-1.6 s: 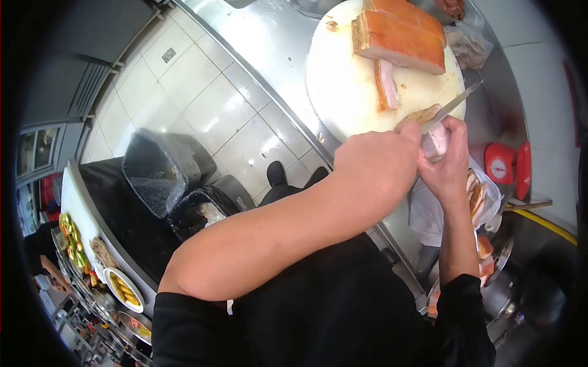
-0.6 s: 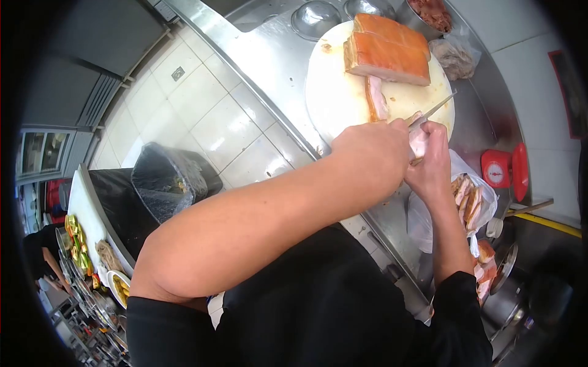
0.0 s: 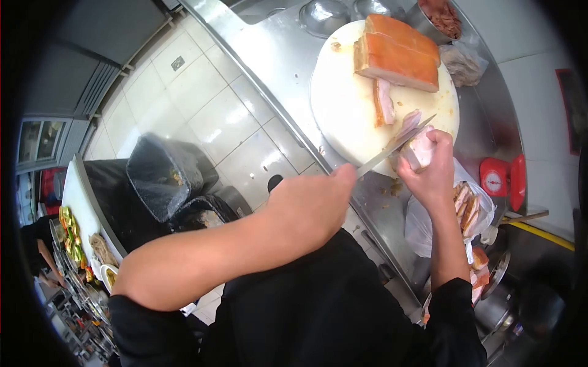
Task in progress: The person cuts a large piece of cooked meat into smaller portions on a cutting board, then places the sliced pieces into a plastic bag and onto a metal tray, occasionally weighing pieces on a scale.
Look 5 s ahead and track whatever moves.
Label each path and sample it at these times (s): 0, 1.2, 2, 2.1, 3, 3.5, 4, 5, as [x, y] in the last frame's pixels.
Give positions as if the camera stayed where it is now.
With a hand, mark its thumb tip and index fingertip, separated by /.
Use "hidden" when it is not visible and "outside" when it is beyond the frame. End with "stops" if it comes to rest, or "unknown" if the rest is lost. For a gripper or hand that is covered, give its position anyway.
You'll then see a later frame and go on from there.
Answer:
yellow-handled knife: [386, 151] [354, 141] [371, 134] [371, 136] [404, 132] [391, 124] [378, 135] [376, 165]
small pork belly block: [418, 150] [420, 162] [448, 148] [424, 146] [422, 148] [418, 145] [418, 145] [410, 147]
left hand: [329, 195]/[328, 188] [314, 176]/[304, 163] [326, 176]/[312, 159] [328, 177]/[315, 158] [370, 176]/[359, 162] [360, 170]/[351, 151] [348, 182]/[337, 165] [331, 221]/[321, 203]
right hand: [405, 160]/[430, 135] [412, 180]/[445, 162] [442, 160]/[469, 117] [417, 163]/[440, 114] [463, 133]/[459, 131] [417, 156]/[428, 128] [414, 167]/[429, 124] [410, 156]/[421, 135]

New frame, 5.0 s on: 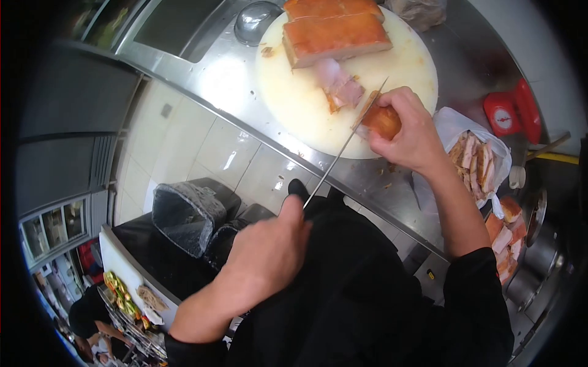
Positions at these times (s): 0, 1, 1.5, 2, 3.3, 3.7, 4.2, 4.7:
yellow-handled knife: [336, 158] [342, 116] [345, 106] [336, 105] [346, 109] [348, 120] [355, 120] [344, 136]
small pork belly block: [379, 120] [446, 110] [534, 108] [524, 107] [514, 88] [383, 113] [387, 116] [386, 121]
left hand: [304, 230]/[289, 215] [325, 159]/[306, 145] [321, 162]/[305, 151] [318, 161]/[301, 146] [324, 163]/[304, 148] [325, 178]/[308, 164] [317, 190]/[302, 174] [294, 209]/[276, 198]
right hand: [378, 131]/[383, 105] [467, 106]/[438, 92] [537, 107]/[541, 111] [526, 110]/[530, 106] [528, 87]/[512, 74] [397, 105]/[403, 88] [388, 110]/[397, 95] [388, 112]/[397, 95]

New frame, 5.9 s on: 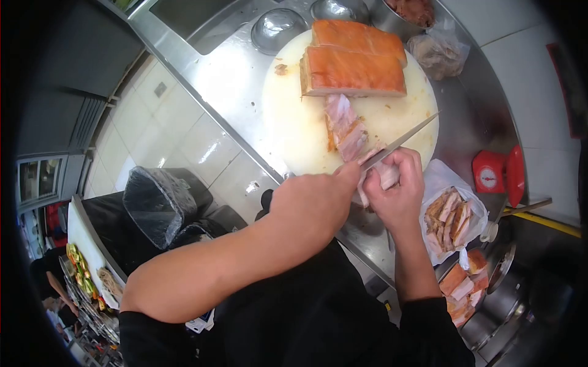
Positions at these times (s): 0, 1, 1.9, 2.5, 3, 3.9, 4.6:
yellow-handled knife: [386, 150] [340, 164] [350, 146] [346, 139] [337, 135] [352, 139] [345, 129]
small pork belly block: [379, 177] [367, 182] [535, 183] [515, 173] [514, 172] [506, 299] [505, 281]
left hand: [330, 195]/[331, 183] [300, 201]/[290, 184] [308, 190]/[293, 167] [308, 193]/[296, 172] [300, 189]/[291, 168] [304, 180]/[301, 166] [303, 178]/[275, 182]
right hand: [373, 172]/[390, 160] [361, 183]/[382, 161] [537, 180]/[536, 168] [509, 182]/[514, 170] [509, 182]/[520, 163] [498, 303]/[509, 301] [499, 289]/[508, 285]

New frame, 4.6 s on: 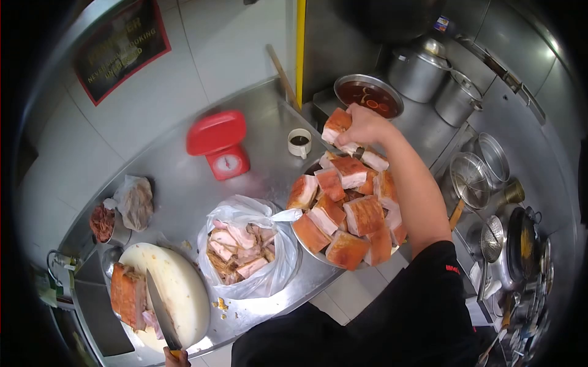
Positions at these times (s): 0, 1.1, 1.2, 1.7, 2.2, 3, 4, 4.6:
yellow-handled knife: [162, 317] outside outside [185, 353] [201, 317] [212, 324] [189, 323] [192, 333]
bunch of pork trimmings: [152, 322] [158, 321] [151, 318] [162, 291] [239, 240] [260, 243] hidden hidden
white plastic bag of pork slices: [246, 250] [246, 250] [246, 250] [246, 250] [246, 250] [248, 238] [236, 240] [238, 241]
left hand: [183, 349]/[185, 361] outside outside outside [203, 338]/[208, 337] [210, 354]/[212, 354] [196, 354]/[196, 349] [200, 366]/[201, 360]
right hand: [341, 144]/[350, 115] [171, 339]/[147, 311] [156, 337]/[143, 314] [160, 303]/[150, 288] [239, 261]/[226, 246] [255, 207]/[264, 192] [250, 261]/[227, 238] [250, 264]/[243, 221]

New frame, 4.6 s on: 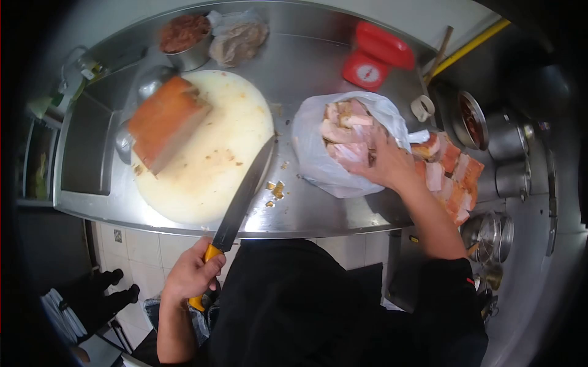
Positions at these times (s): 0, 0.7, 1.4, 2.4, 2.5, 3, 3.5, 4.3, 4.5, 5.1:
yellow-handled knife: [237, 209] [158, 261] [159, 289] [160, 215] [160, 212] [165, 187] [171, 207] [185, 180] [187, 177] [190, 180]
long pork belly strip: [175, 131] [165, 138] [198, 125] [206, 169] [205, 169] [199, 172] [199, 175] [207, 163] [207, 164] [201, 165]
left hand: [222, 257]/[224, 248] [179, 304]/[178, 295] [181, 309]/[177, 297] [176, 268]/[168, 266] [177, 269]/[169, 267] [179, 232]/[173, 231] [182, 239]/[177, 237] [200, 239]/[186, 227] [200, 235]/[187, 226] [201, 241]/[189, 241]
right hand: [360, 170]/[379, 130] [176, 160]/[157, 115] [193, 147]/[180, 124] [187, 176]/[178, 154] [187, 175]/[177, 154] [186, 177]/[176, 159] [186, 179]/[178, 160] [236, 184]/[235, 129] [244, 182]/[246, 128] [220, 180]/[224, 144]

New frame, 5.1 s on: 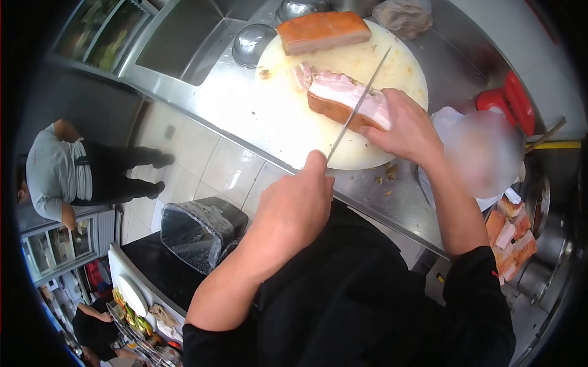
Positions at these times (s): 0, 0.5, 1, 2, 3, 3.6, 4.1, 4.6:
yellow-handled knife: [354, 112] [347, 124] [348, 123] [256, 201] [327, 153] [332, 175] [363, 123] [328, 126]
pork belly half block: hidden hidden [336, 103] [336, 103] [375, 135] [372, 138] stops
pork belly half block: hidden hidden [393, 87] [374, 93] [378, 53] stops
left hand: [326, 182]/[310, 175] [318, 187]/[305, 181] [329, 174]/[317, 166] [242, 255]/[228, 246] [304, 221]/[290, 211] [300, 246]/[284, 237] [342, 175]/[330, 165] [301, 168]/[289, 157]
right hand: [369, 130]/[385, 99] [370, 129]/[383, 101] [385, 90]/[395, 68] [379, 114]/[375, 70] [379, 135]/[390, 113] [375, 134]/[378, 113] [374, 133]/[380, 110] [366, 157]/[379, 104]

